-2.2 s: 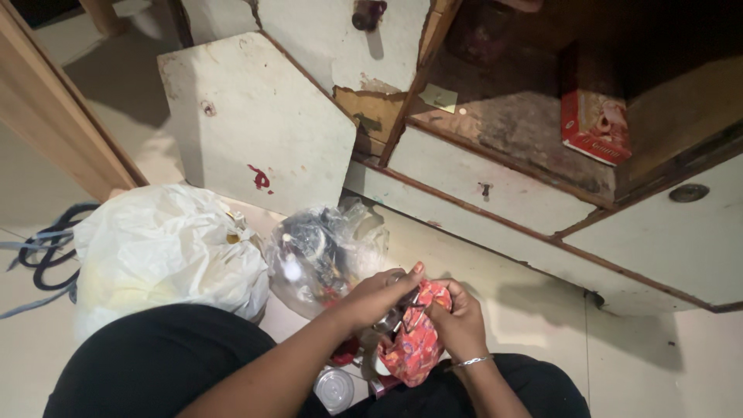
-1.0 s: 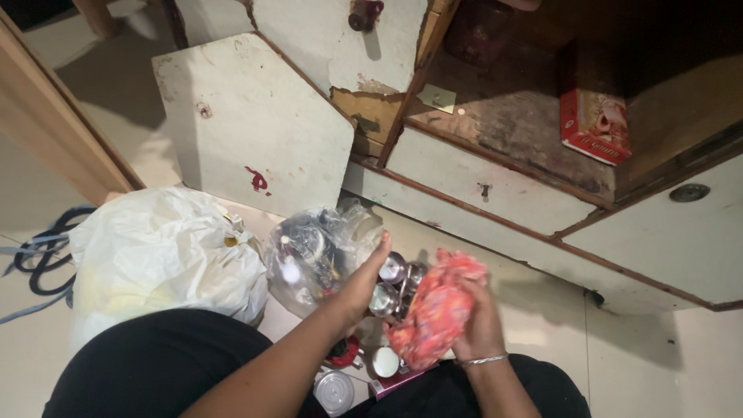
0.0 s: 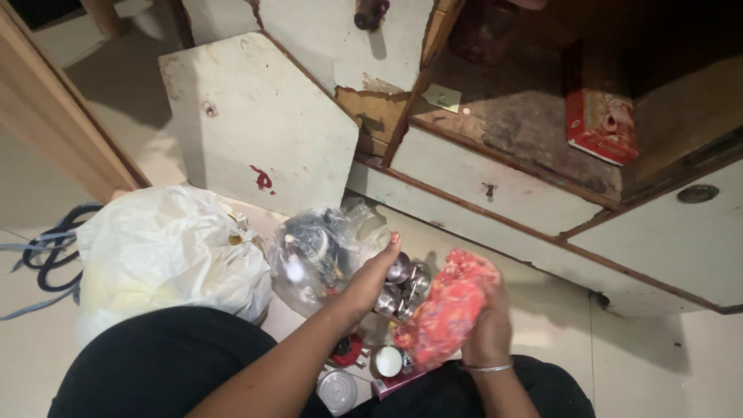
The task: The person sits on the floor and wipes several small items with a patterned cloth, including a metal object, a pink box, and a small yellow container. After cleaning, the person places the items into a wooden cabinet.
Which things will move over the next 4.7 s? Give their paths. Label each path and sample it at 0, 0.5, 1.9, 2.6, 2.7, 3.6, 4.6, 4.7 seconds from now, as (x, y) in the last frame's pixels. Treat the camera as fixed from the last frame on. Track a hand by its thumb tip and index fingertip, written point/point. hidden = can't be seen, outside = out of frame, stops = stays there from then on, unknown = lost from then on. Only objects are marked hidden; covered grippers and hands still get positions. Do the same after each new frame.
red-orange patterned cloth: (449, 308) (405, 295) (414, 325) (398, 308) (391, 309) (420, 311) (422, 313) (402, 320)
steel multi-cup holder with handle: (401, 287) (385, 292) (403, 289) (387, 265) (388, 263) (391, 262) (386, 289) (396, 271)
left hand: (392, 237)/(411, 261) (396, 247)/(394, 264) (408, 249)/(403, 263) (375, 222)/(393, 248) (379, 223)/(386, 234) (380, 225)/(381, 231) (405, 243)/(391, 247) (418, 258)/(397, 248)
right hand: (485, 276)/(472, 256) (394, 312)/(416, 270) (434, 292)/(428, 279) (396, 322)/(396, 286) (396, 330)/(398, 283) (444, 304)/(421, 276) (476, 277)/(459, 246) (415, 296)/(426, 257)

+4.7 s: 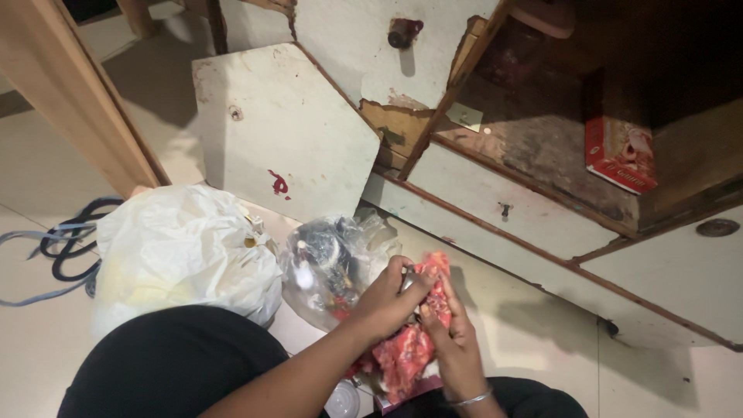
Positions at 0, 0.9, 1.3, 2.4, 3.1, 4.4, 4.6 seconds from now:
red-orange patterned cloth: (412, 337) (467, 330) (413, 328) (423, 336) (415, 340) (428, 322) (430, 331)
steel multi-cup holder with handle: (409, 287) (412, 297) (404, 282) (405, 295) (400, 294) (410, 315) (409, 312)
left hand: (433, 276)/(410, 264) (423, 259)/(401, 258) (429, 273)/(405, 270) (398, 252)/(404, 268) (393, 252)/(408, 271) (425, 275)/(417, 280) (427, 276)/(418, 277)
right hand: (427, 314)/(439, 275) (524, 301)/(484, 297) (423, 310)/(425, 296) (445, 305)/(433, 298) (431, 301)/(420, 292) (420, 308)/(423, 288) (428, 309)/(434, 295)

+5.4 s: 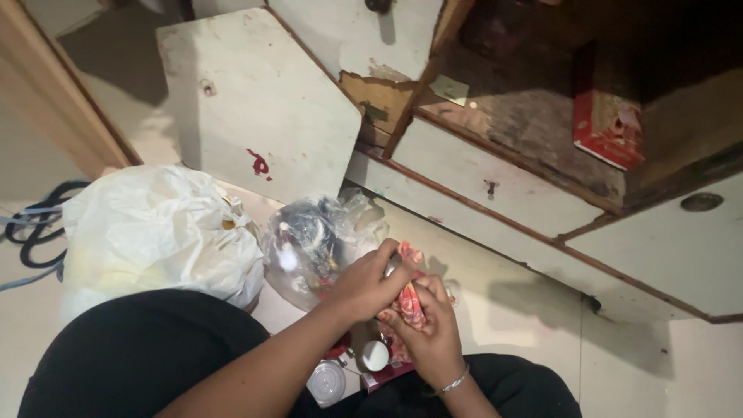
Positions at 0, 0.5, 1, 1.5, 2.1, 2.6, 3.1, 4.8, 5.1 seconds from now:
red-orange patterned cloth: (410, 296) (397, 293) (416, 315) (569, 310) (551, 253) (536, 189) (536, 184) hidden outside
steel multi-cup holder with handle: (391, 274) (392, 273) (394, 271) (469, 313) outside hidden hidden outside outside
left hand: (412, 263)/(398, 255) (387, 229)/(383, 239) (379, 219)/(386, 219) (408, 224)/(430, 244) (589, 114)/(522, 126) (480, 195)/(494, 148) (484, 183)/(498, 147) outside/(483, 410) outside
right hand: (380, 313)/(390, 295) (371, 322)/(374, 307) (424, 308)/(429, 287) (634, 280)/(613, 275) (594, 200)/(586, 197) (641, 111)/(651, 112) (577, 93)/(575, 94) unknown

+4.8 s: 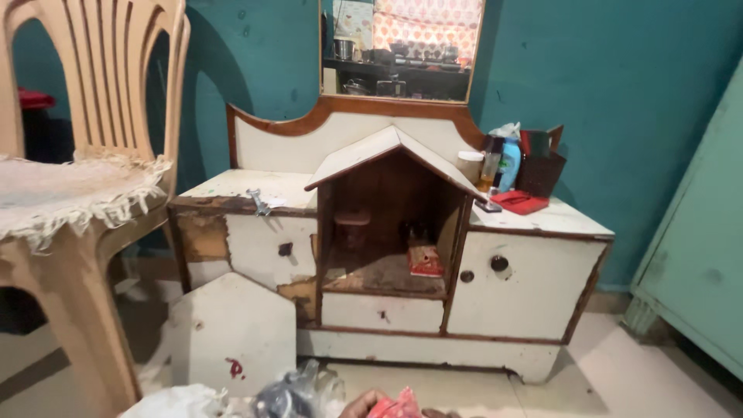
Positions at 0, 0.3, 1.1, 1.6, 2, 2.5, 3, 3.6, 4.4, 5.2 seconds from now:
red-orange patterned cloth: hidden outside (458, 355) (449, 391) (454, 383) (451, 373) (380, 380) (422, 381) (413, 380) (390, 371)
pink box: outside outside outside outside outside (383, 374) (382, 372) (380, 370) (386, 375) (375, 391)
left hand: outside/(399, 398) (364, 377)/(365, 367) outside outside outside (378, 367)/(379, 370) (347, 355)/(386, 369) (363, 348)/(387, 369) (391, 383)/(390, 360) (379, 394)/(383, 378)

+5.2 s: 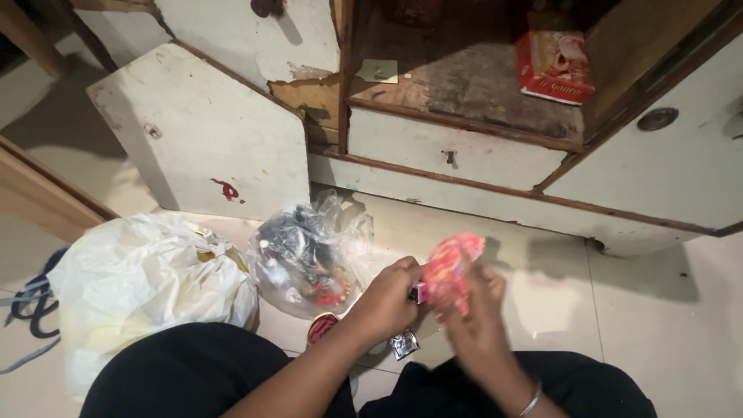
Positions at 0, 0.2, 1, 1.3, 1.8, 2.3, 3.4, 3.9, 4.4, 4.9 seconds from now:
red-orange patterned cloth: (450, 269) (435, 276) (489, 285) (446, 274) (484, 302) (478, 310) (437, 259) (432, 279) (460, 307) (442, 283)
pink box: (420, 293) (426, 291) (450, 283) (448, 279) (444, 273) (453, 296) (407, 290) (417, 281) (428, 271) (409, 288)
left hand: (428, 304)/(437, 278) (432, 300)/(432, 278) (445, 307)/(450, 274) (443, 303)/(441, 277) (446, 278)/(442, 272) (455, 295)/(455, 284) (395, 241)/(414, 256) (412, 242)/(411, 284) (429, 259)/(438, 263) (411, 250)/(428, 255)
right hand: (440, 295)/(459, 251) (429, 308)/(446, 263) (504, 265)/(509, 247) (462, 296)/(481, 261) (538, 264)/(510, 250) (502, 270)/(498, 253) (434, 301)/(441, 261) (436, 296)/(448, 264) (472, 291)/(485, 255) (426, 304)/(430, 270)

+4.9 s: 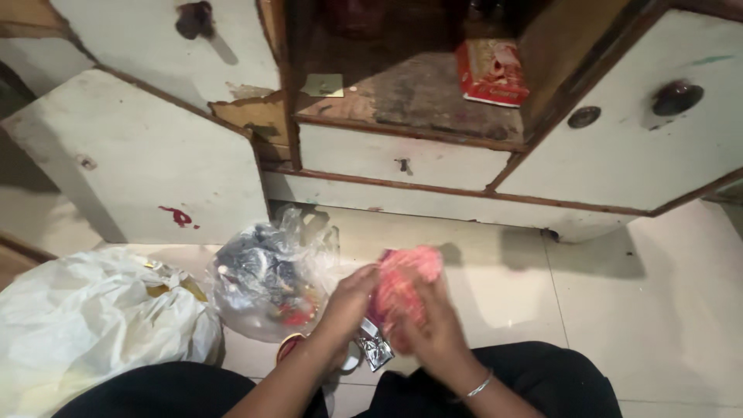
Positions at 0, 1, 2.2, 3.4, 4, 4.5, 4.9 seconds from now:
red-orange patterned cloth: (405, 290) (425, 294) (385, 320) (385, 313) (424, 299) (442, 307) (418, 299)
pink box: (374, 300) (389, 320) (379, 268) (384, 268) (395, 311) (373, 277) (386, 292)
left hand: (372, 262)/(391, 264) (381, 263)/(402, 282) (362, 258)/(380, 269) (348, 248)/(388, 261) (417, 313)/(421, 286) (396, 279)/(389, 262) (411, 307)/(406, 278)
right hand: (391, 314)/(393, 280) (410, 298)/(415, 265) (384, 336)/(381, 297) (379, 342)/(378, 306) (430, 283)/(421, 258) (479, 265)/(470, 249) (417, 299)/(416, 269)

